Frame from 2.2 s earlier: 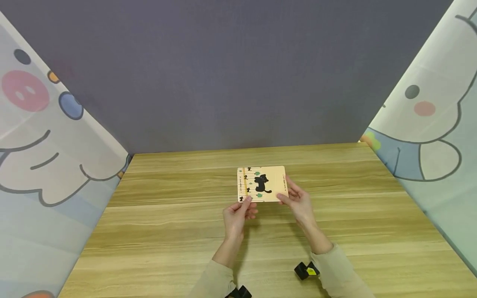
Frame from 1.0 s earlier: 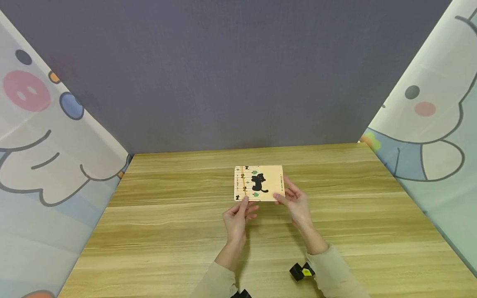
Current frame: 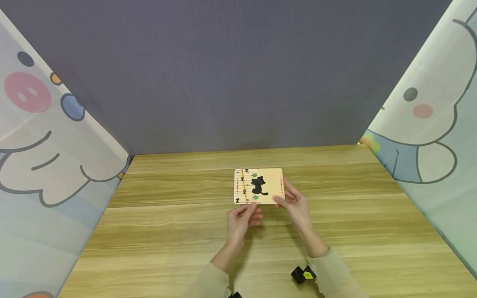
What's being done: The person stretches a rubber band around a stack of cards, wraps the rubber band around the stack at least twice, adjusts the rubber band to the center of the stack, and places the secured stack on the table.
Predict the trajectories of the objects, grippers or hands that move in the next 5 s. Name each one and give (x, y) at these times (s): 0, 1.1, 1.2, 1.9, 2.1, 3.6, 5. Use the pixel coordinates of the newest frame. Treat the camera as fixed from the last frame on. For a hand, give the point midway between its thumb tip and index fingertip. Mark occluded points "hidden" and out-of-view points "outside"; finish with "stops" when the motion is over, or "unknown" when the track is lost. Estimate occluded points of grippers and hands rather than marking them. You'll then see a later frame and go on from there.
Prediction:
left hand: (256, 208) (237, 185) (236, 182) (240, 181) (241, 182) (242, 179) (245, 179)

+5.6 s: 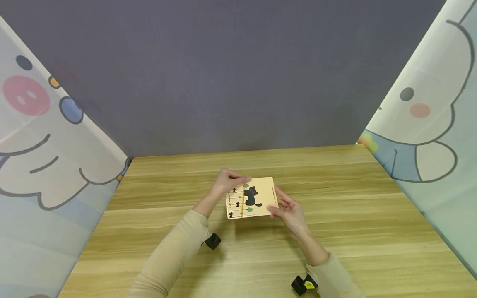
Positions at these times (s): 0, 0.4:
left hand: (249, 181) (242, 173)

